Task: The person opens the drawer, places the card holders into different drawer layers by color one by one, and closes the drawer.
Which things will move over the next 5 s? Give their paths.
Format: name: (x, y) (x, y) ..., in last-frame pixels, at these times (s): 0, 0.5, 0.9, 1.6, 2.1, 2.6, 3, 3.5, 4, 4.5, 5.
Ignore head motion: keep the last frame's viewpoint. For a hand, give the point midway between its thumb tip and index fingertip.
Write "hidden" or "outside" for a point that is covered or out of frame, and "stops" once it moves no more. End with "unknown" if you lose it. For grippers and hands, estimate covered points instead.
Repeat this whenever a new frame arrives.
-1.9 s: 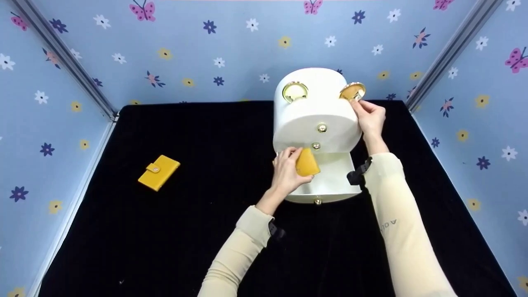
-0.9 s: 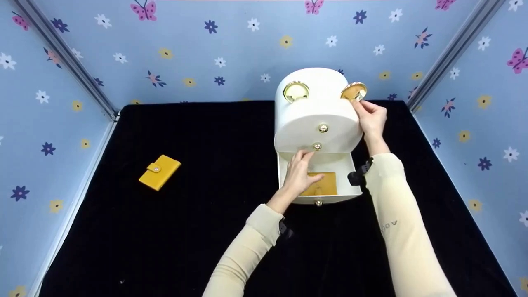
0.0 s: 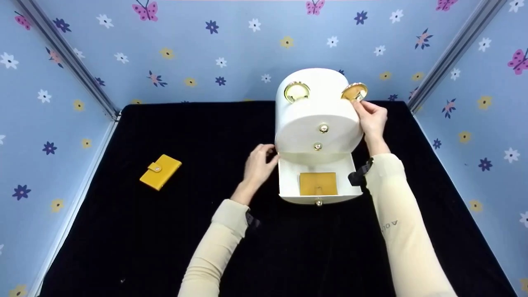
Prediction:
yellow card holder: (161, 172) (161, 172) (161, 172) (161, 172) (161, 169) (162, 170) (163, 170) (164, 170) (164, 167) (175, 157) (190, 156)
left hand: (271, 147) (239, 141) (215, 142) (180, 147) (162, 158) (158, 163) (159, 163) (159, 164) (160, 162) (171, 153) (185, 152)

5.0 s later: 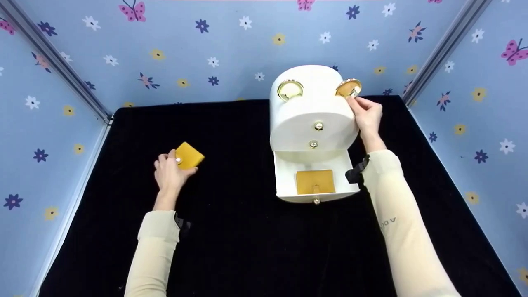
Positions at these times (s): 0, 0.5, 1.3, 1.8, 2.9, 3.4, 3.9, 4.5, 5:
yellow card holder: (184, 158) (206, 158) (246, 160) (270, 160) (308, 166) (306, 182) stops
left hand: (180, 155) (201, 155) (241, 156) (264, 157) (303, 162) (310, 161) (313, 164) (317, 185) (314, 201)

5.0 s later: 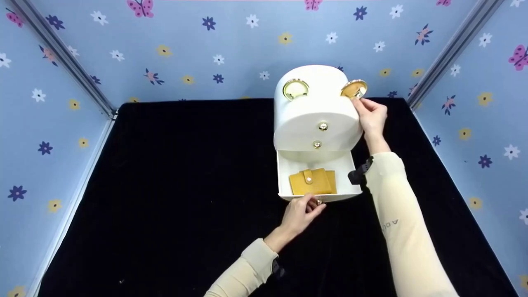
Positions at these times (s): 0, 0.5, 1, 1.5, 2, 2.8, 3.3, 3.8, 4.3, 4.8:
white drawer with gold knob: (319, 177) (319, 177) (319, 176) (319, 176) (316, 169) (315, 162) (314, 159) stops
left hand: (316, 201) (316, 206) (315, 205) (315, 203) (312, 194) (308, 176) (307, 168) (306, 161) stops

